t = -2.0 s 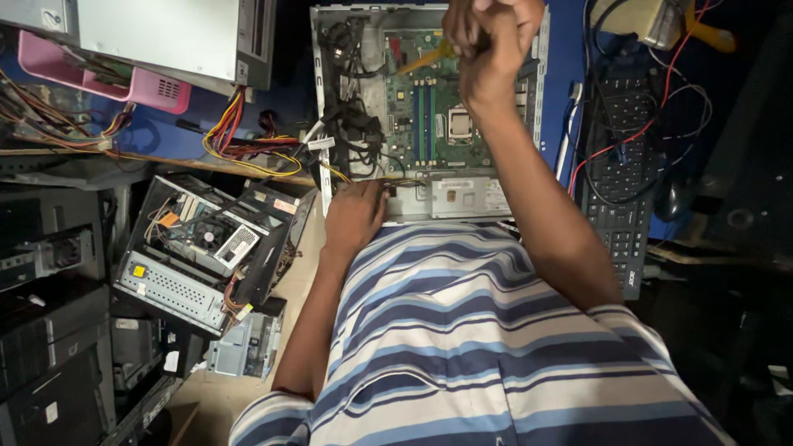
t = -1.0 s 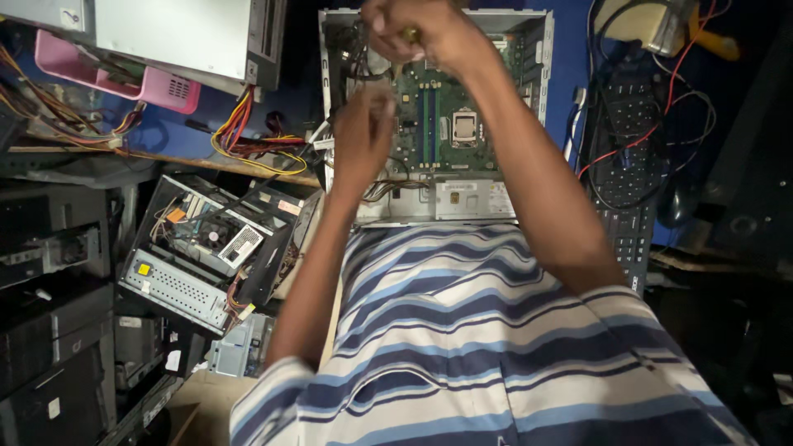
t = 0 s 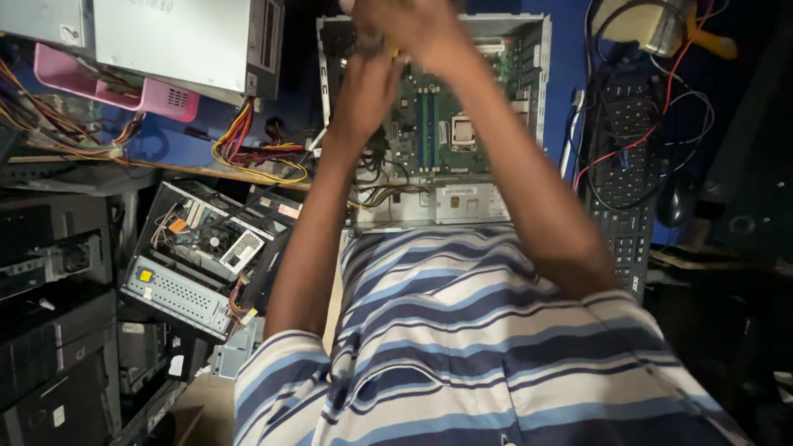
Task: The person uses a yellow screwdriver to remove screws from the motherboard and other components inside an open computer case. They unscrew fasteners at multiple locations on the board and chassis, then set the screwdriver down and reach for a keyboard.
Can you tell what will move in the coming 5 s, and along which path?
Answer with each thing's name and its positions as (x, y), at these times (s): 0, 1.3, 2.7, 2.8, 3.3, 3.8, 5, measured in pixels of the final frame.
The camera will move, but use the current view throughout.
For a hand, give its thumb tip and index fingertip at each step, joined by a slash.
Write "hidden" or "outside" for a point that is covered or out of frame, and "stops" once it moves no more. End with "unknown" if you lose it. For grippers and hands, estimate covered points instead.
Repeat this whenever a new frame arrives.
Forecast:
yellow screwdriver: (395, 50) (395, 27) (400, 59) (399, 48) (399, 62) hidden (395, 53)
left hand: (401, 62)/(403, 44) (404, 73)/(404, 46) (403, 69)/(400, 61) (406, 65)/(397, 68) (398, 72)/(397, 65) stops
right hand: outside/(373, 12) (367, 7)/(378, 13) outside/(392, 37) outside/(380, 13) (356, 11)/(376, 40) outside/(370, 24) (376, 1)/(368, 7)

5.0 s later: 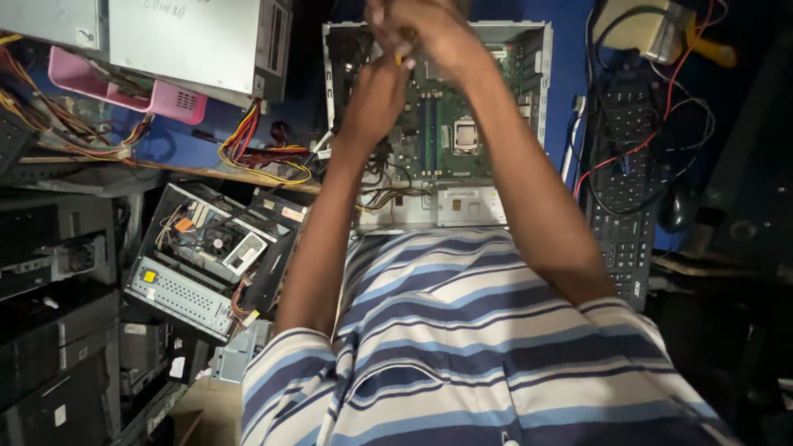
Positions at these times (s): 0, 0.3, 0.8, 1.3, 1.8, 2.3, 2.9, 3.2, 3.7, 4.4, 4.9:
yellow screwdriver: (399, 56) (402, 21) (397, 50) (405, 33) (395, 56) (404, 62) (401, 53) (416, 50) (408, 45) (408, 41) (408, 37)
left hand: (407, 64)/(403, 64) (405, 75)/(405, 59) (399, 73)/(399, 64) (403, 78)/(396, 71) (405, 76)/(397, 77) (409, 79)/(401, 81) (408, 81)/(402, 83) (403, 88)/(400, 87) (402, 87)/(398, 76) stops
right hand: (381, 4)/(374, 10) (385, 20)/(386, 16) (398, 16)/(389, 18) (368, 10)/(367, 32) (369, 5)/(380, 27) (373, 3)/(384, 28) (375, 6)/(387, 39) (382, 12)/(388, 50) (383, 25)/(386, 40) (376, 24)/(374, 38) (367, 25)/(388, 46)

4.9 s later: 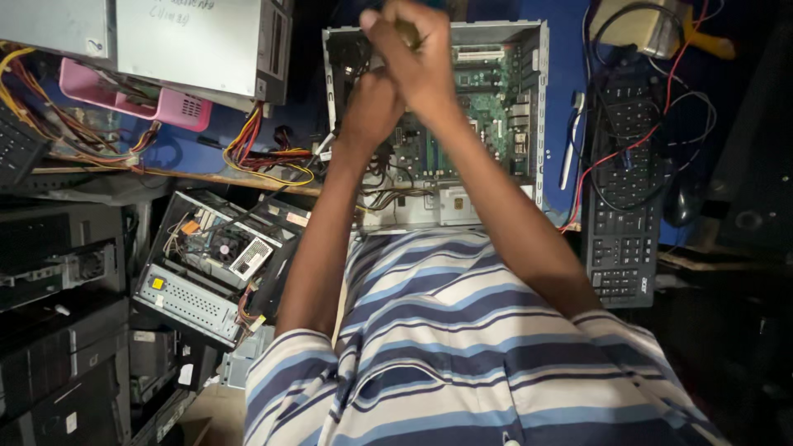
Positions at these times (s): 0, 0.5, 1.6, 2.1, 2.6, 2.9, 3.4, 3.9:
yellow screwdriver: (408, 40) (406, 40) (400, 52) (405, 89) (434, 74) (487, 97) (666, 186) (690, 238)
left hand: (405, 87)/(401, 80) (403, 84)/(397, 86) (405, 89)/(396, 88) (392, 102)/(390, 89) (387, 121)/(386, 110) (393, 111)/(391, 106) (394, 106)/(388, 104) (397, 105)/(389, 100)
right hand: (366, 28)/(387, 49) (368, 25)/(384, 42) (373, 43)/(394, 17) (392, 79)/(405, 33) (436, 79)/(442, 39) (485, 100)/(502, 76) (776, 156)/(778, 146) (788, 190)/(769, 178)

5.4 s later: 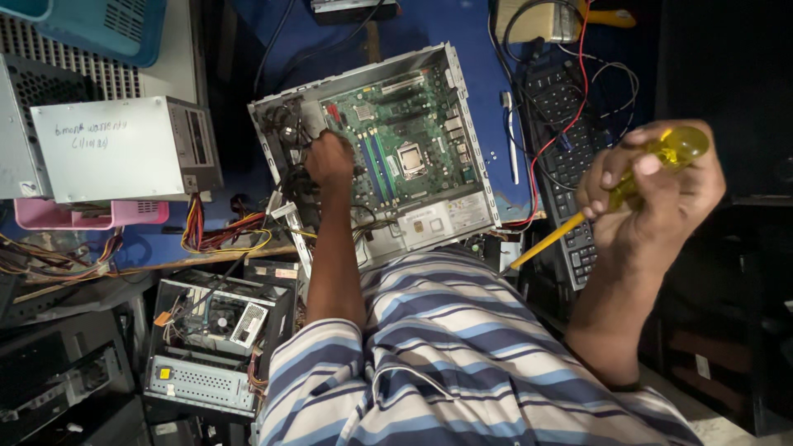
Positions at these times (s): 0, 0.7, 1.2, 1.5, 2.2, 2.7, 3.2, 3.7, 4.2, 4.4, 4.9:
yellow screwdriver: (601, 204) (481, 182) (472, 190) (463, 193) (411, 183) (406, 188) (407, 189) (405, 187) (401, 186) (399, 186) (446, 181)
left hand: (343, 140)/(334, 143) (444, 185)/(450, 191) (437, 207)/(435, 211) (430, 209)/(435, 213) (387, 210)/(400, 219) (385, 212)/(398, 223) (386, 213)/(399, 223) (382, 212)/(397, 222) (379, 211)/(393, 222) (379, 212)/(393, 221) (416, 212)/(419, 211)
right hand: (648, 152)/(638, 150) (546, 137)/(513, 124) (453, 209)/(450, 192) (486, 195)/(484, 184) (501, 146)/(506, 140) (484, 89)/(505, 48) (479, 85)/(501, 73) (495, 154)/(489, 139) (487, 155)/(483, 144) (490, 152)/(487, 143) (538, 123)/(517, 123)

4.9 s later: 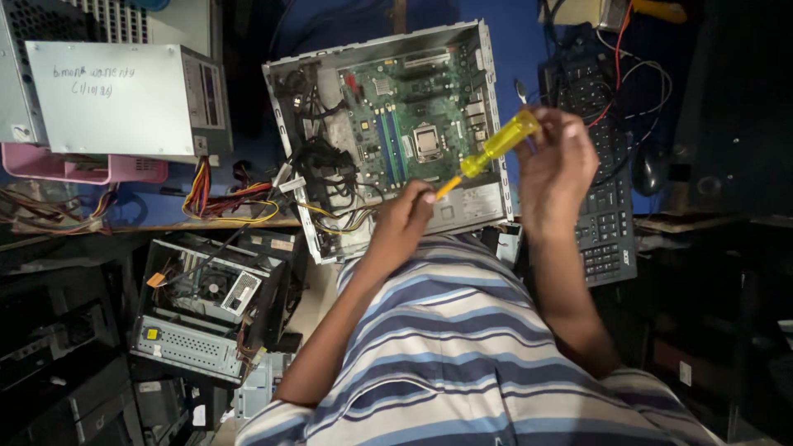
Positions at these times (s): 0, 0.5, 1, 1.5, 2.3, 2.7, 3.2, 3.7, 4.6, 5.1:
yellow screwdriver: (466, 172) (543, 152) (463, 49) (438, 49) (436, 49) (423, 43) (402, 40) (390, 32) (390, 23) (398, 11)
left hand: (429, 200)/(432, 199) (409, 215)/(402, 206) (367, 224)/(355, 222) (366, 223)/(354, 222) (365, 221)/(354, 221) (365, 222)/(354, 221) (377, 158)/(376, 149) (397, 37)/(398, 19) (396, 31)/(390, 20) (393, 37)/(396, 17)
right hand: (573, 124)/(551, 120) (724, 68)/(660, 120) outside/(530, 28) outside/(486, 2) outside/(478, 2) outside/(460, 12) outside/(427, 8) outside outside outside

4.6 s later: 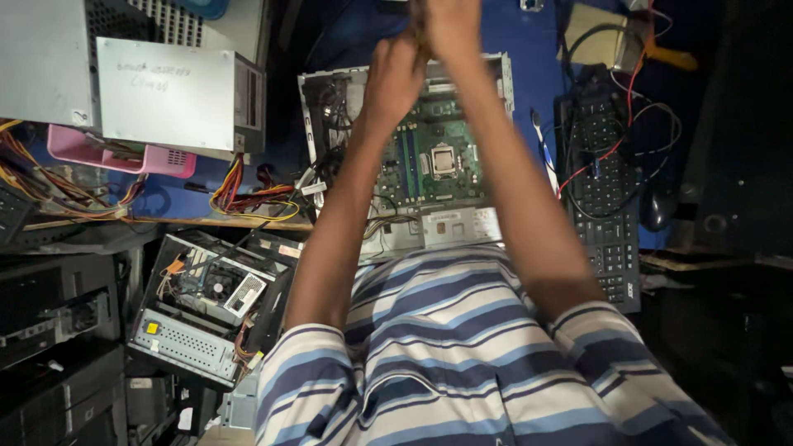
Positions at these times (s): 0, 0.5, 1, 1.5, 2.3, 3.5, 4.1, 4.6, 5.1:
yellow screwdriver: (423, 40) (432, 28) (443, 14) (423, 27) (443, 15) (418, 25) (437, 16) (426, 31) (422, 32)
right hand: outside/(423, 2) outside/(433, 3) outside/(433, 3) outside/(432, 3) outside/(425, 4) (423, 4)/(414, 10) outside/(422, 11) outside outside/(416, 12)

